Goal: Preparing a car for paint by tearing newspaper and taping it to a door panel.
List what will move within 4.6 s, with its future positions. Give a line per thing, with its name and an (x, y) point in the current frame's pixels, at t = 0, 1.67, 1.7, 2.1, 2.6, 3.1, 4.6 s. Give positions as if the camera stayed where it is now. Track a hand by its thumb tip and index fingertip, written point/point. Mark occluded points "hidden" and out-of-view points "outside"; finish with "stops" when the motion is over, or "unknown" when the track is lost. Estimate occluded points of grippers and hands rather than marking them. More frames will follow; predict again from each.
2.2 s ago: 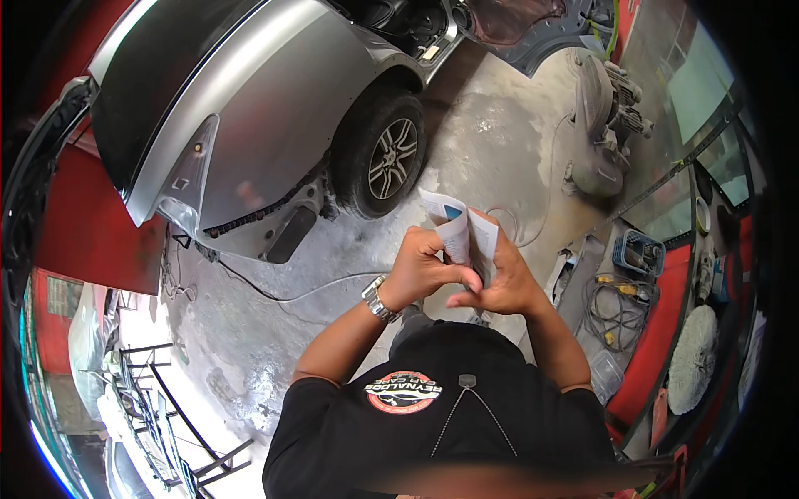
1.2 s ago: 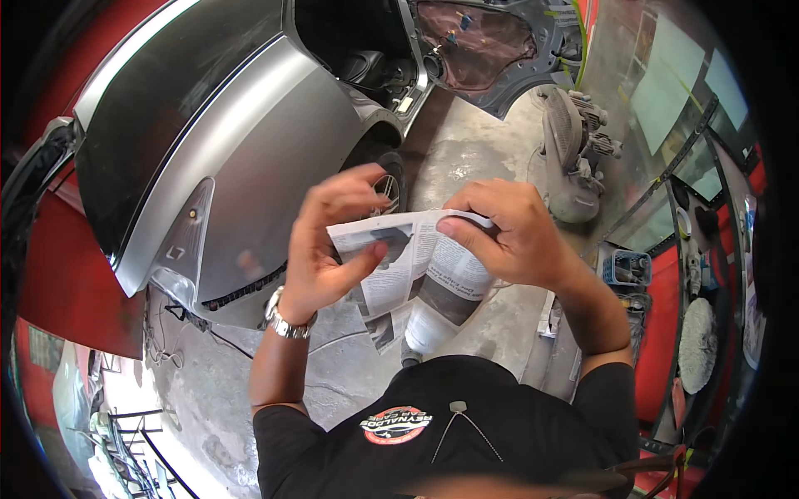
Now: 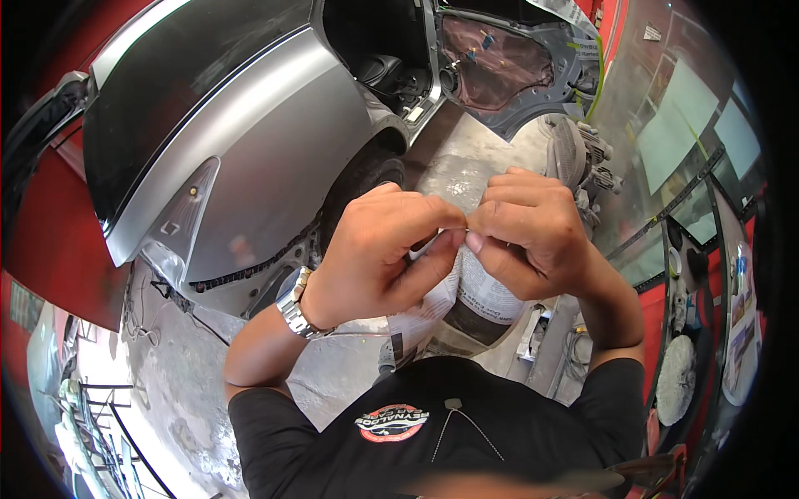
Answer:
newspaper sheet: (456, 293) (383, 172) (385, 169) (394, 157) (402, 181) (435, 171) (409, 164)
left hand: (447, 244)/(457, 233) (336, 125)/(349, 115) (335, 124)/(347, 115) (340, 118)/(358, 115) (354, 138)/(369, 146) (395, 171)/(407, 170) (370, 133)/(389, 142)
right hand: (482, 242)/(490, 239) (479, 152)/(478, 147) (483, 150)/(481, 145) (448, 184)/(442, 171) (486, 171)/(477, 167) (464, 200)/(465, 195) (476, 160)/(461, 168)

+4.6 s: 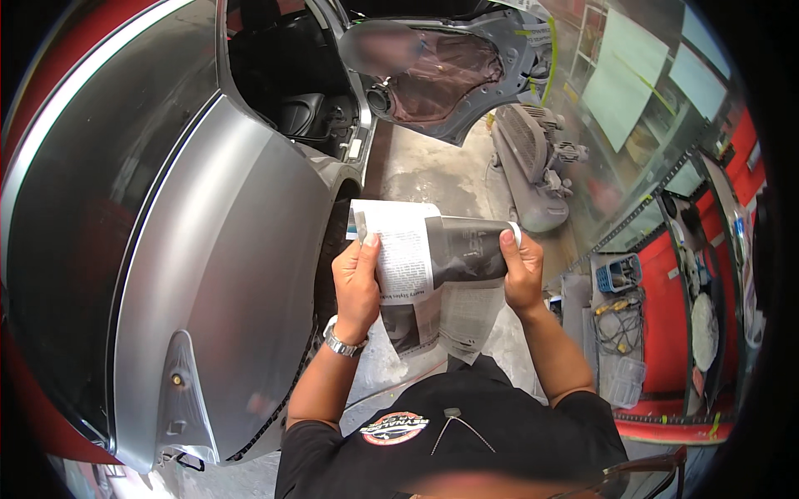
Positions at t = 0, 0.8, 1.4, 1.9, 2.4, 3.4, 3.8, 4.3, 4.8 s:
newspaper sheet: (431, 262) (448, 132) (428, 116) (387, 106) (350, 91) (339, 104) (326, 118) (448, 111) (375, 118)
narrow newspaper strip: hidden hidden hidden hidden hidden hidden (348, 108) (284, 107) (294, 146)
left hand: (369, 237)/(393, 237) (400, 115)/(408, 121) (398, 105)/(402, 108) (355, 90)/(360, 92) (322, 86)/(326, 88) (305, 99)/(302, 105) (322, 101)/(310, 116) (468, 102)/(470, 99) (407, 102)/(391, 124)
right hand: (507, 232)/(487, 243) (496, 123)/(486, 124) (468, 100)/(466, 107) (411, 80)/(405, 85) (382, 80)/(378, 83) (352, 71)/(351, 77) (338, 77)/(337, 83) (271, 99)/(264, 106) (268, 132)/(270, 136)

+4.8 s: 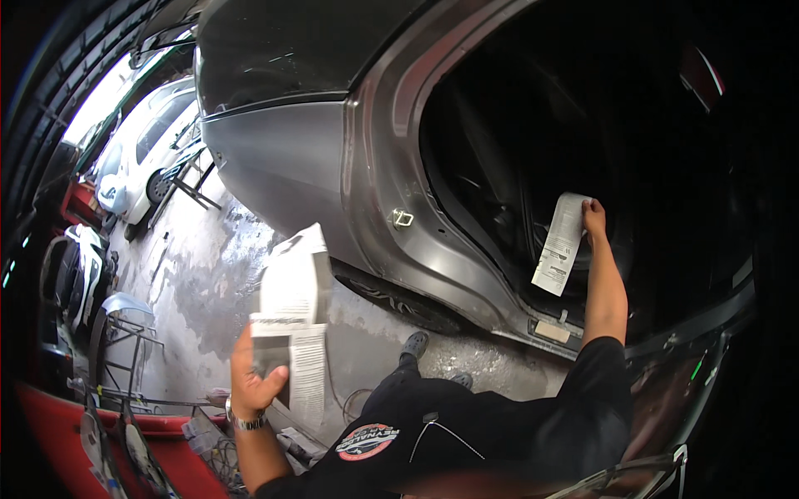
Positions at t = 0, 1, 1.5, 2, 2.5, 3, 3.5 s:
newspaper sheet: (293, 318) (464, 422) (462, 346) (412, 422) (402, 466) (393, 483) outside
narrow newspaper strip: (562, 241) (553, 254) stops
left hand: (288, 367)/(284, 335) (542, 432)/(533, 414) (447, 339)/(465, 340) (388, 379)/(388, 379) (376, 395)/(389, 397) (382, 413)/(391, 413) (380, 475)/outside
right hand: (583, 201)/(581, 204) (586, 278)/(604, 264) (521, 390)/(493, 375) (447, 474)/(458, 469) outside outside outside

